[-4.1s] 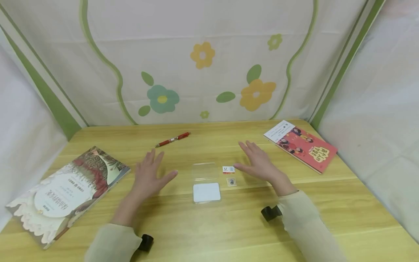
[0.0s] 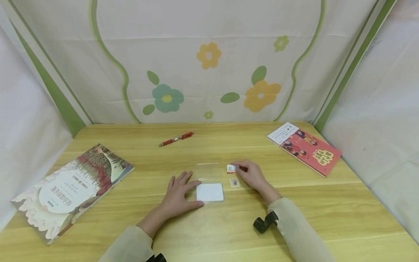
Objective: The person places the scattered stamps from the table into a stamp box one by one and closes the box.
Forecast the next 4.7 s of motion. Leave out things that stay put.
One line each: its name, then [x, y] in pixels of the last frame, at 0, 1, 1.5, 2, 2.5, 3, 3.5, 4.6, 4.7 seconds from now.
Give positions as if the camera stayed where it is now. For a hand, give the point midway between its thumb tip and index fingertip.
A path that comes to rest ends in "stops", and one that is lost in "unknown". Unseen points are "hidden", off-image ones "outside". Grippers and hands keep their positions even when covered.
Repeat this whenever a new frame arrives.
white stamp with red stripe: [232, 169] [207, 192] stops
right hand: [234, 168] [208, 187] [206, 189] [207, 188] [225, 174] [234, 183] [235, 185] [233, 181] [233, 181]

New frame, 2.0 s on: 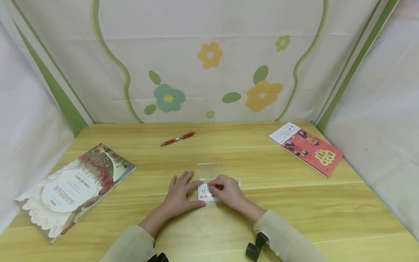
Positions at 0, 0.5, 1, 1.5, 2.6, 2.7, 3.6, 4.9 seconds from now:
small beige stamp: [236, 183] [236, 183] [236, 183] [237, 183] [237, 182] [236, 183] [220, 191] [219, 192]
right hand: [208, 188] [227, 174] [236, 183] [236, 185] [235, 181] [234, 181] [218, 189] [225, 171]

